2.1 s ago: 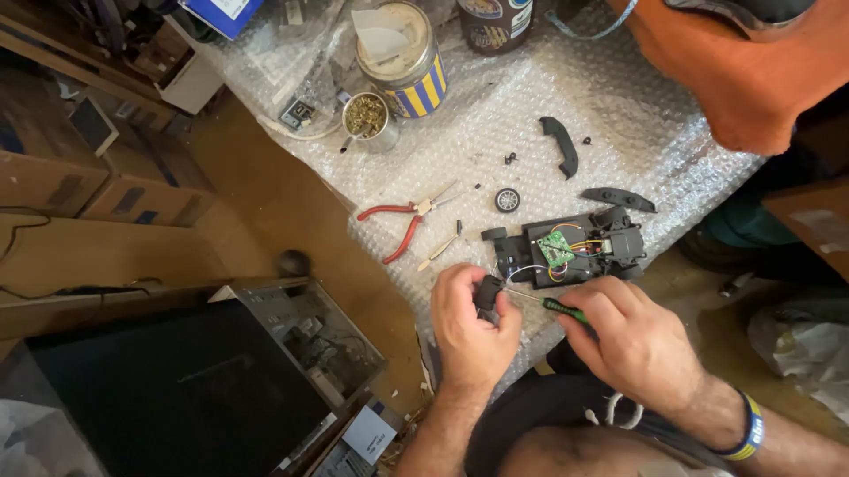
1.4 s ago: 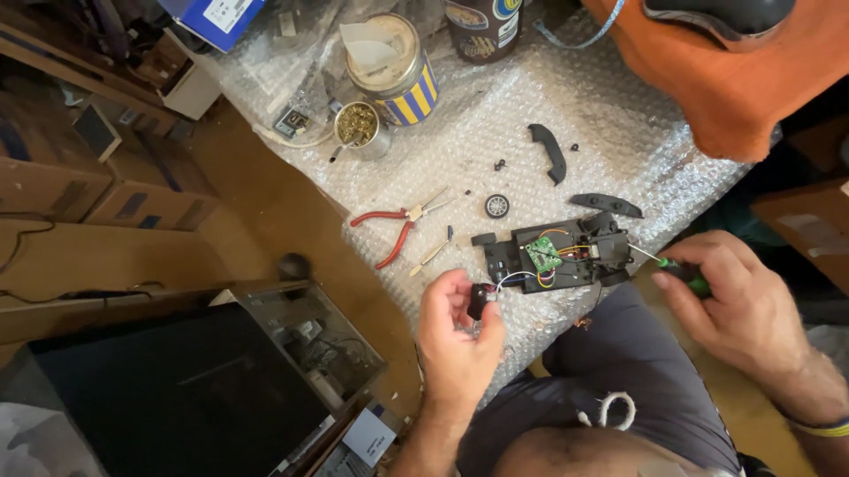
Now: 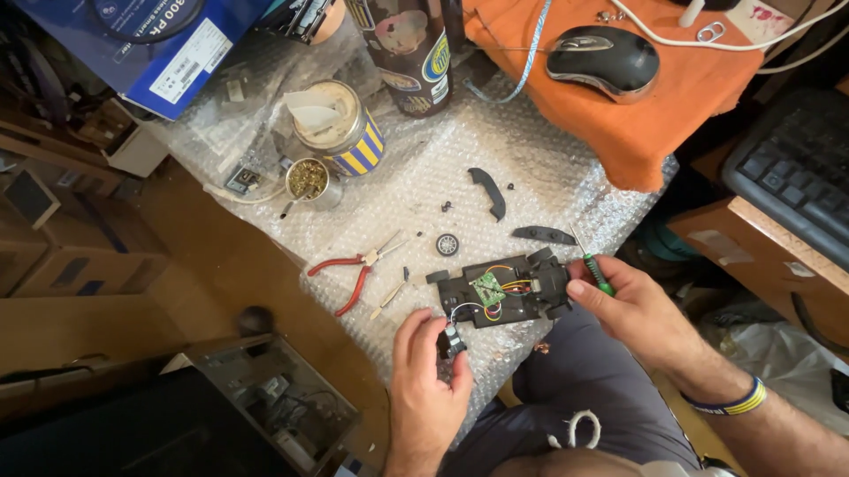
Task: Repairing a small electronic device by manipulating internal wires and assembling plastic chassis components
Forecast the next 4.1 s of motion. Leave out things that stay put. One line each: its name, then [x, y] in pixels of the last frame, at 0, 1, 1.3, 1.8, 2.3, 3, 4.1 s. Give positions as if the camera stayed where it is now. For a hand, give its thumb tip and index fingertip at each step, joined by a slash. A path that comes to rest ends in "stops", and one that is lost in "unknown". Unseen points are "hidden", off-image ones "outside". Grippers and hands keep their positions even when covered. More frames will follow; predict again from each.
green and black screwdriver: [593, 268] [572, 184] [595, 187] stops
black toy car chassis with circuit board: [504, 291] [543, 288] [543, 288] [539, 290] [508, 291] stops
flat black plastic bumper: [544, 235] [544, 235] [545, 235] [542, 240] [557, 255] [532, 329] [416, 366]
left hand: [456, 353]/[443, 322] [498, 355]/[456, 325] [568, 345]/[536, 271] [555, 330]/[551, 245] [587, 313]/[544, 262] [554, 388]/[544, 381] [414, 385]/[412, 397]
right hand: [570, 284]/[569, 286] [585, 190]/[574, 173] [578, 262]/[578, 233] [563, 244]/[564, 226] [597, 263]/[582, 271] [567, 337]/[548, 338] [503, 219]/[504, 194]

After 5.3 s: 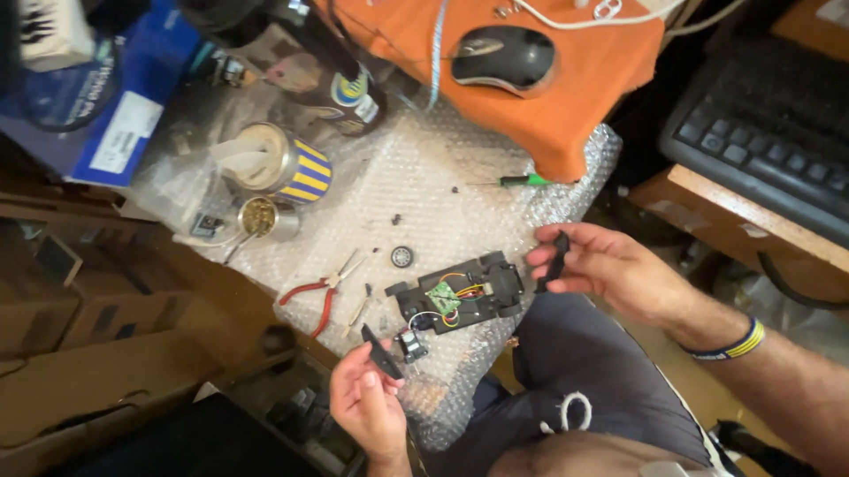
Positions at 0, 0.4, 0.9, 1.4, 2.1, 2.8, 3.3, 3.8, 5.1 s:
flat black plastic bumper: [382, 354] [383, 352] [388, 348] [388, 347] [389, 346] [389, 346] [389, 344] [389, 346] [399, 333]
curved black plastic bumper: [556, 261] [547, 275] [535, 274] [534, 273] [532, 278] [532, 278] [531, 280] [531, 278] [520, 315]
left hand: [369, 373]/[367, 349] [371, 376]/[369, 350] [376, 373]/[375, 347] [376, 370]/[375, 345] [377, 372]/[375, 346] [380, 371]/[373, 346] [380, 368]/[375, 344] [379, 369]/[374, 344] [401, 346]/[382, 330]
right hand: [565, 257]/[537, 238] [547, 268]/[556, 283] [535, 268]/[550, 287] [533, 266]/[542, 284] [533, 270]/[540, 286] [535, 272]/[538, 290] [534, 281]/[534, 294] [525, 286]/[550, 305] [521, 301]/[504, 335]

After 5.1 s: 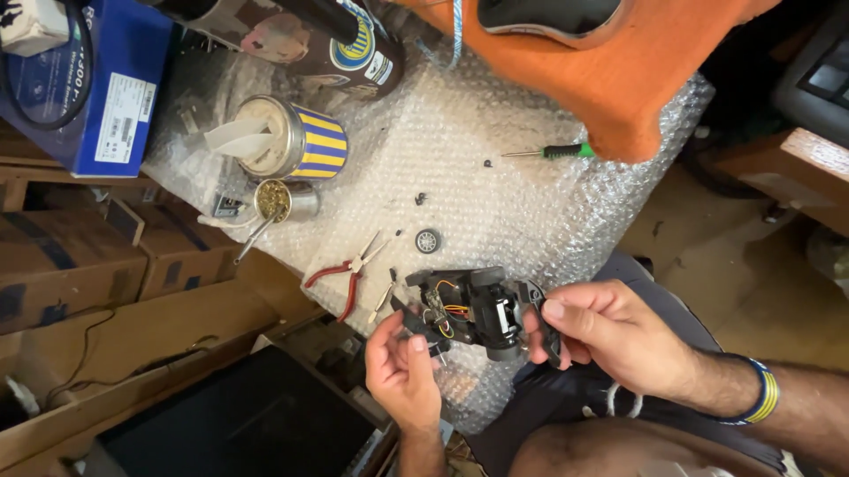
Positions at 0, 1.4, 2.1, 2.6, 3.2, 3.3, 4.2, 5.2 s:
black toy car chassis with circuit board: [470, 309] [487, 286] [485, 286] [483, 285] [481, 284] [483, 284] [473, 292] [473, 292]
flat black plastic bumper: [415, 322] [414, 324] [412, 324] [411, 323] [410, 322] [410, 323] [366, 274] [408, 154]
curved black plastic bumper: [544, 322] [562, 268] [560, 269] [557, 269] [556, 269] [557, 269] [501, 192] [440, 124]
left hand: [416, 338]/[398, 317] [413, 340]/[395, 319] [412, 340]/[395, 320] [411, 340]/[395, 319] [410, 340]/[392, 319] [409, 340]/[393, 319] [363, 284]/[347, 254] [393, 150]/[389, 148]
right hand: [546, 306]/[526, 339] [570, 278]/[578, 293] [569, 278]/[582, 296] [565, 278]/[585, 297] [563, 277]/[584, 298] [563, 278]/[584, 298] [513, 206]/[529, 224] [445, 130]/[467, 129]

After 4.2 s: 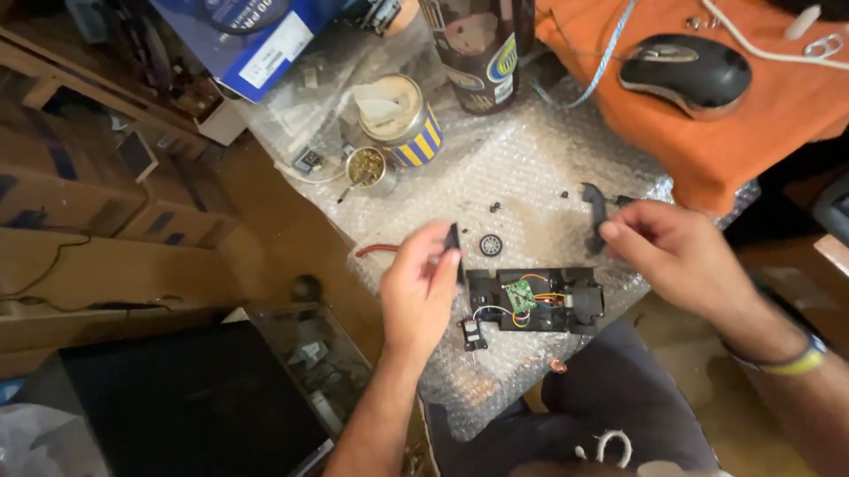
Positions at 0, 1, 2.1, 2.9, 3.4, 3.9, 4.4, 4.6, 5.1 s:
black toy car chassis with circuit board: [535, 299] [535, 299] [537, 304] [539, 301] [564, 291] [567, 289] stops
small wired motor in black housing: [472, 333] [472, 333] [472, 333] [478, 342] [512, 325] [524, 306] [524, 304] [526, 305] [520, 300]
flat black plastic bumper: [455, 250] [508, 166] stops
curved black plastic bumper: [596, 216] [537, 152] [539, 159] stops
left hand: [455, 257]/[448, 226] [501, 157]/[494, 156] [490, 376]/[461, 313] [481, 362]/[461, 326] [518, 346]/[497, 307] [531, 324]/[513, 286] [531, 322]/[515, 285] [529, 324]/[517, 270] [524, 336]/[493, 293]
right hand: [606, 229]/[612, 249] [546, 157]/[558, 163] [562, 367]/[561, 265] [542, 347]/[530, 253] [580, 329]/[550, 246] [581, 333]/[560, 243] [613, 344]/[608, 250] [626, 352]/[627, 257] [667, 366]/[677, 277]

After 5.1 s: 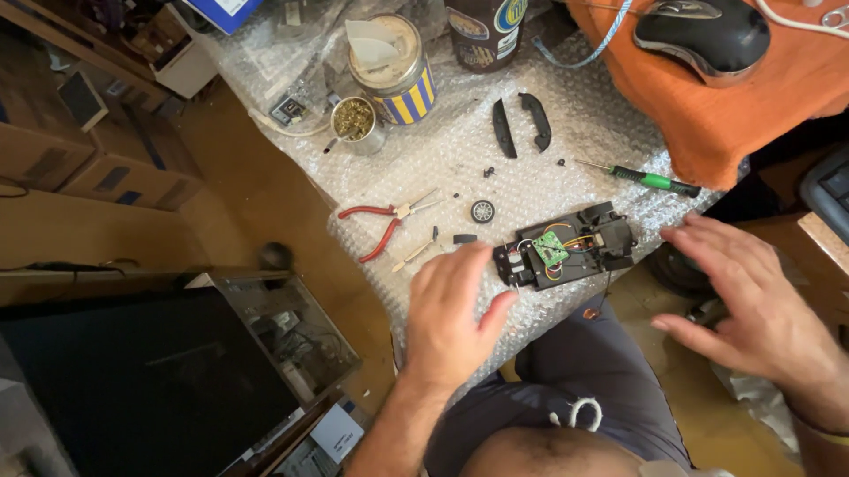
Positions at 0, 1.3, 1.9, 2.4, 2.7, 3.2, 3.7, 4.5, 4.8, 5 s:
toy car wheel: [482, 211] [479, 209] [424, 155] stops
toy car wheel: [464, 238] [405, 224] [396, 175] stops
small black cylindrical gear: [435, 232] [435, 232] [435, 232] [435, 232] [435, 232] [435, 232] [441, 229] [450, 223] [457, 238] [463, 250]
left hand: [518, 294]/[490, 249] [407, 231]/[401, 215] [397, 178]/[391, 169] [384, 180]/[373, 166] [414, 251]/[397, 237] [447, 236]/[428, 237] [449, 237]/[442, 237] [440, 227]/[443, 233] [453, 237]/[466, 227] [462, 252]/[465, 244]
right hand: [656, 326]/[676, 237] [483, 226]/[478, 197] [435, 172]/[429, 146] [453, 167]/[455, 135] [614, 233]/[624, 206] [666, 300]/[669, 272] [653, 294]/[650, 274] [605, 271]/[609, 249] [605, 278]/[607, 250] [566, 288]/[564, 259]

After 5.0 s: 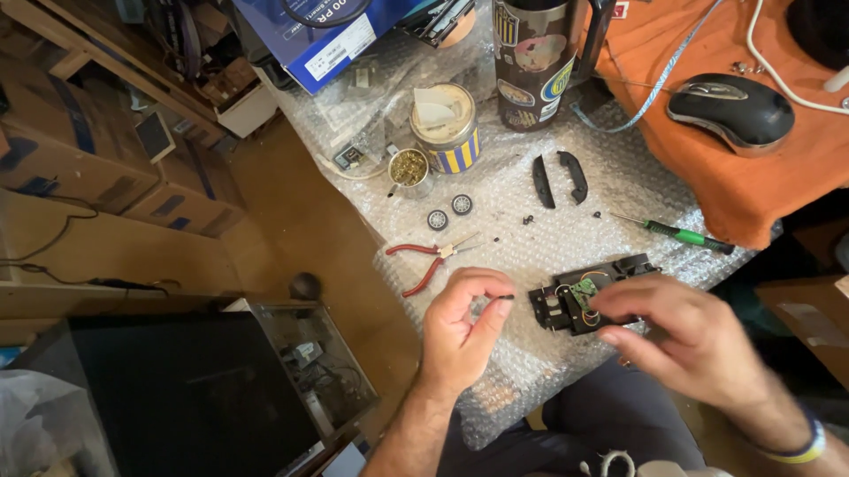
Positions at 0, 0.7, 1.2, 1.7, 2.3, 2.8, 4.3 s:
small black cylindrical gear: [507, 297] [519, 317] [538, 326] [543, 339] [550, 349] [541, 354] [506, 298]
left hand: [506, 298]/[510, 291] [528, 324]/[515, 310] [533, 324]/[532, 322] [541, 338]/[538, 337] [544, 352]/[536, 341] [535, 360]/[534, 348] [488, 249]/[487, 247]
right hand: [604, 339]/[602, 311] [533, 323]/[528, 310] [545, 323]/[528, 319] [549, 332]/[540, 336] [558, 354]/[552, 341] [556, 362]/[540, 349] [697, 343]/[685, 324]

